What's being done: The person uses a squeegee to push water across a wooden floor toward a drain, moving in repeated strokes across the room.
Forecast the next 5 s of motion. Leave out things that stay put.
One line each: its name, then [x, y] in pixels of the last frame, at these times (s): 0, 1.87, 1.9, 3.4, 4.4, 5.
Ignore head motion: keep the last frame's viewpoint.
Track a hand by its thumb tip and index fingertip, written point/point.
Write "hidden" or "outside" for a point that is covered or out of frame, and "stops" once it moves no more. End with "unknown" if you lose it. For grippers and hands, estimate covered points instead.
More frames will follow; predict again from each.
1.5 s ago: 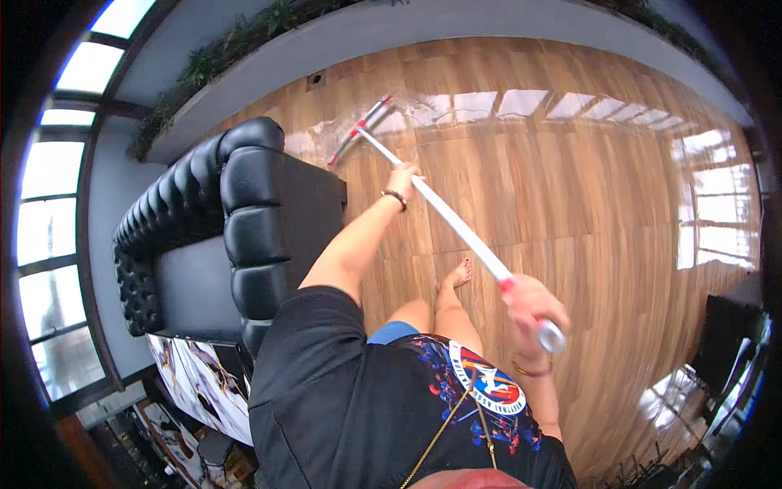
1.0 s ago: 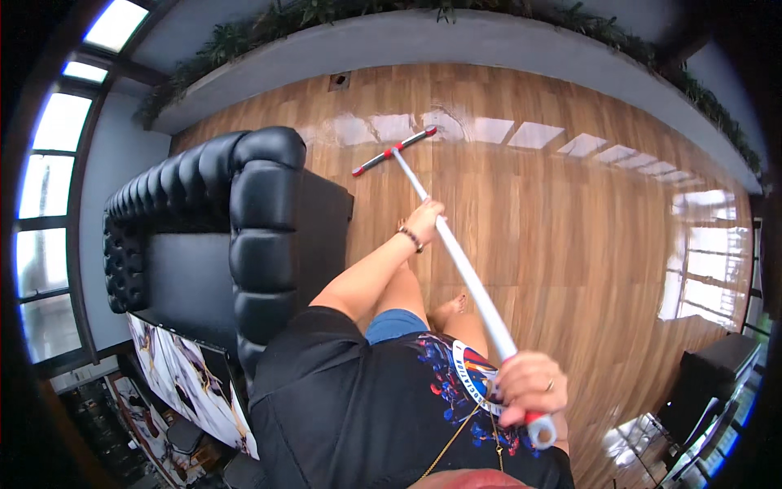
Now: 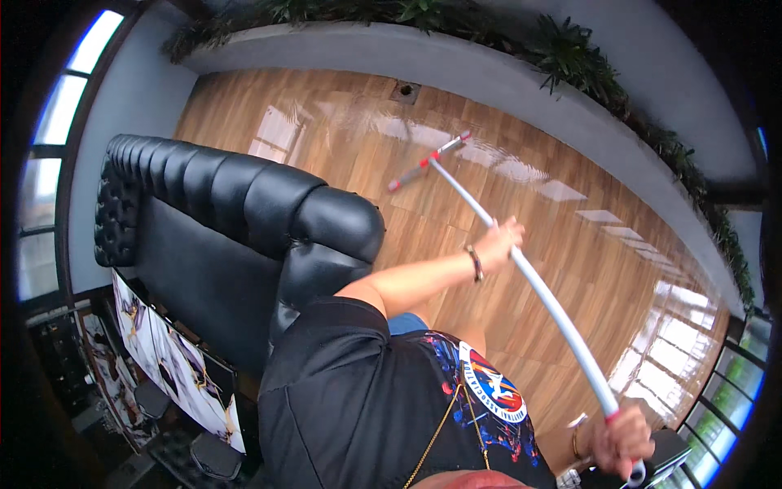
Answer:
long-handled red and silver floor squeegee: [501, 235] [371, 40] [362, 44] [292, 45] [285, 46] [245, 66]
left hand: [515, 251]/[514, 250] [396, 65]/[390, 66] [384, 69]/[378, 70] [314, 64]/[316, 66] [311, 50]/[310, 51] [264, 68]/[265, 70]

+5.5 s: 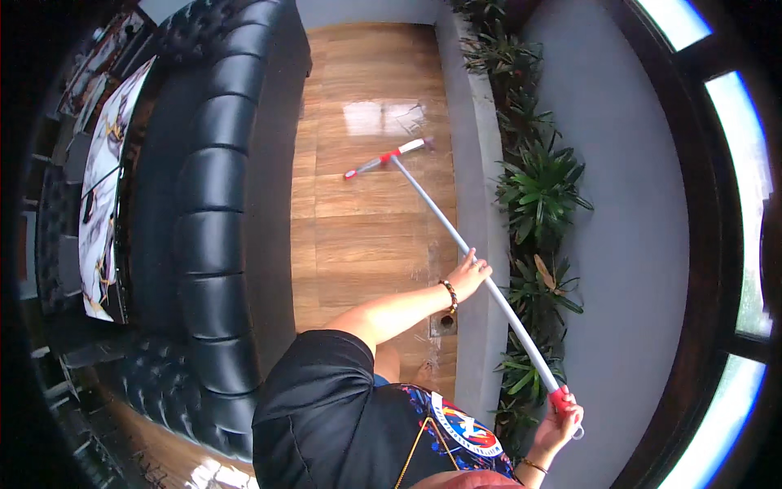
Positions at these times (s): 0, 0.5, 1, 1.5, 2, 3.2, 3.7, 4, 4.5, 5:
long-handled red and silver floor squeegee: [464, 249] [453, 173] [462, 274] [468, 363] [468, 416] outside [417, 472] [426, 481] [365, 461] [422, 451]
left hand: [482, 275]/[485, 268] [456, 193]/[461, 188] [463, 289]/[466, 283] [464, 360]/[465, 354] [469, 413]/[470, 405] [371, 462]/[365, 459] [444, 442]/[434, 437] [456, 446]/[446, 441] [382, 417]/[374, 411] [455, 437]/[452, 427]
right hand: [574, 412]/[568, 409] [491, 275]/[495, 272] [492, 389]/[496, 385] [488, 457]/[491, 453] outside outside outside outside outside outside

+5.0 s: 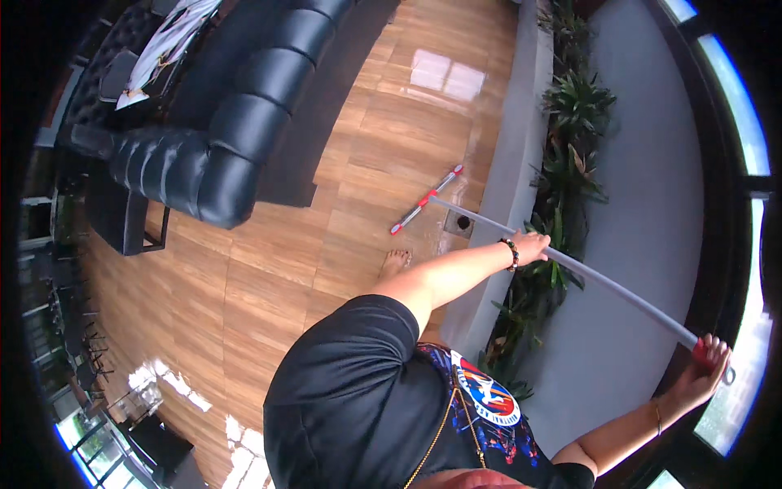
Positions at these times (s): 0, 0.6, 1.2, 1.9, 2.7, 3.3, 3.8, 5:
long-handled red and silver floor squeegee: [528, 242] [432, 132] [474, 335] [455, 154] [512, 138] [500, 119] [462, 282] [286, 395]
left hand: [546, 262]/[542, 248] [443, 152]/[444, 147] [464, 364]/[476, 356] [453, 170]/[450, 172] [501, 168]/[500, 165] [484, 144]/[488, 149] [441, 313]/[452, 302] [276, 406]/[284, 404]
right hand: [728, 354]/[718, 365] [516, 248]/[512, 246] outside [509, 287]/[506, 296] [576, 263]/[570, 264] [517, 241]/[515, 240] [454, 472]/[447, 467] outside

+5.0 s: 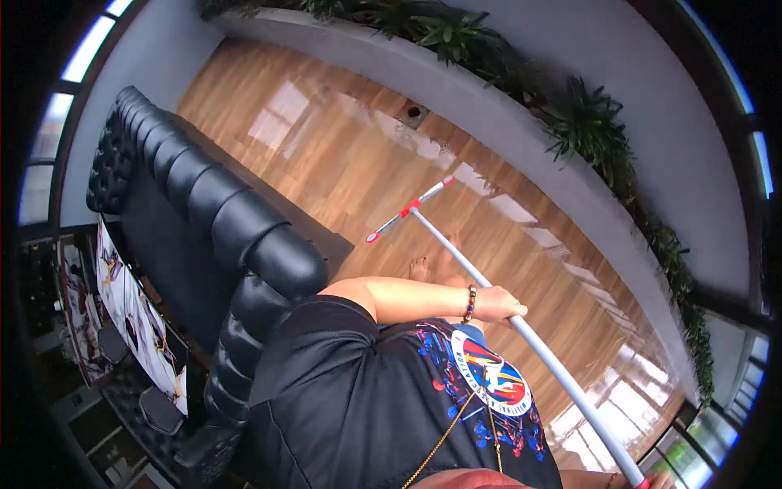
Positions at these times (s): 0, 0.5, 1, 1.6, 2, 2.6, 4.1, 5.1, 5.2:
long-handled red and silver floor squeegee: [499, 301] [485, 400] [475, 436] [451, 316] [424, 255] [399, 260] [472, 378] [442, 423] [449, 428]
left hand: [511, 327]/[511, 316] [485, 411]/[487, 402] [473, 423]/[476, 420] [460, 298]/[456, 296] [445, 253]/[440, 247] [422, 251]/[421, 252] [457, 364]/[460, 354] [427, 417]/[429, 415] [434, 422]/[436, 422]
right hand: [672, 472]/[662, 476] outside outside outside [445, 441]/[446, 444] [410, 437]/[410, 442] outside outside outside

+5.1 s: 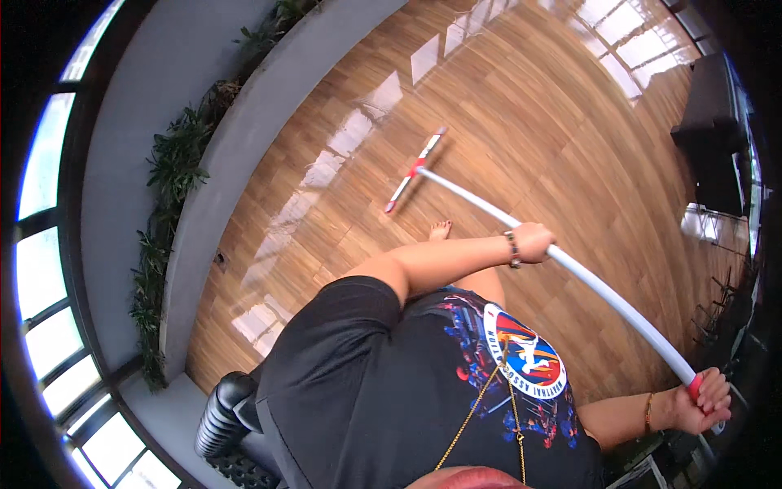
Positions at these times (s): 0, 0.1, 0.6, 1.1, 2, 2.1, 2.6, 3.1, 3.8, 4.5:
long-handled red and silver floor squeegee: [538, 241] [550, 232] [429, 197] [543, 238] [523, 182] [469, 180] [561, 216] [444, 186] [503, 100] [515, 141]
left hand: [543, 252]/[544, 248] [555, 243]/[557, 240] [433, 200]/[437, 199] [545, 250]/[552, 245] [527, 188]/[531, 185] [479, 180]/[484, 177] [567, 219]/[567, 216] [460, 178]/[463, 174] [517, 102]/[520, 98] [531, 119]/[533, 116]
right hand: [726, 410]/[709, 409] [725, 398]/[709, 397] [620, 269]/[610, 280] [728, 385]/[712, 387] [727, 348]/[706, 351] [700, 301]/[677, 308] [715, 408]/[698, 405] [676, 288]/[654, 288] unknown

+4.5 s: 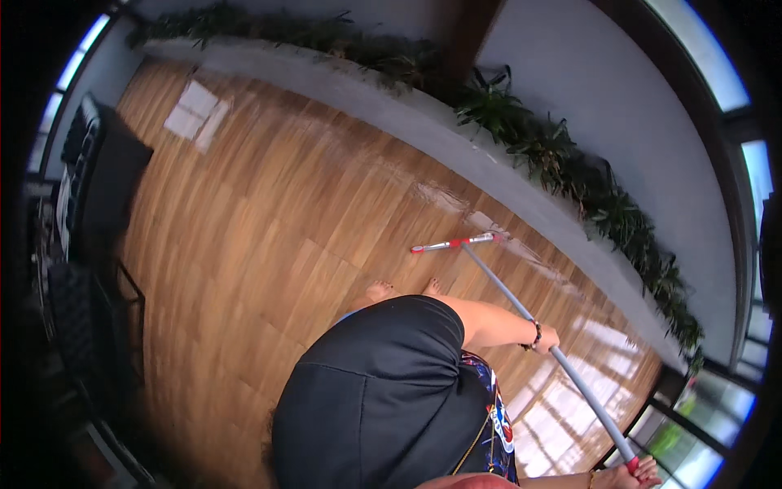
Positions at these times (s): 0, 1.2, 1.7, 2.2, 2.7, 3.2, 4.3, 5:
long-handled red and silver floor squeegee: [550, 344] [484, 210] [294, 123] [249, 132] [188, 92] [132, 108] [65, 168] [81, 149]
left hand: [546, 350]/[547, 350] [468, 217]/[463, 224] [322, 133]/[315, 139] [303, 149]/[299, 159] [222, 104]/[218, 110] [174, 122]/[171, 128] [96, 178]/[98, 179] [108, 153]/[108, 156]
right hand: [658, 470]/[645, 470] [662, 292]/[646, 287] [380, 106]/[390, 123] [261, 82]/[281, 77] [180, 67]/[191, 71] [102, 77]/[107, 65] unknown

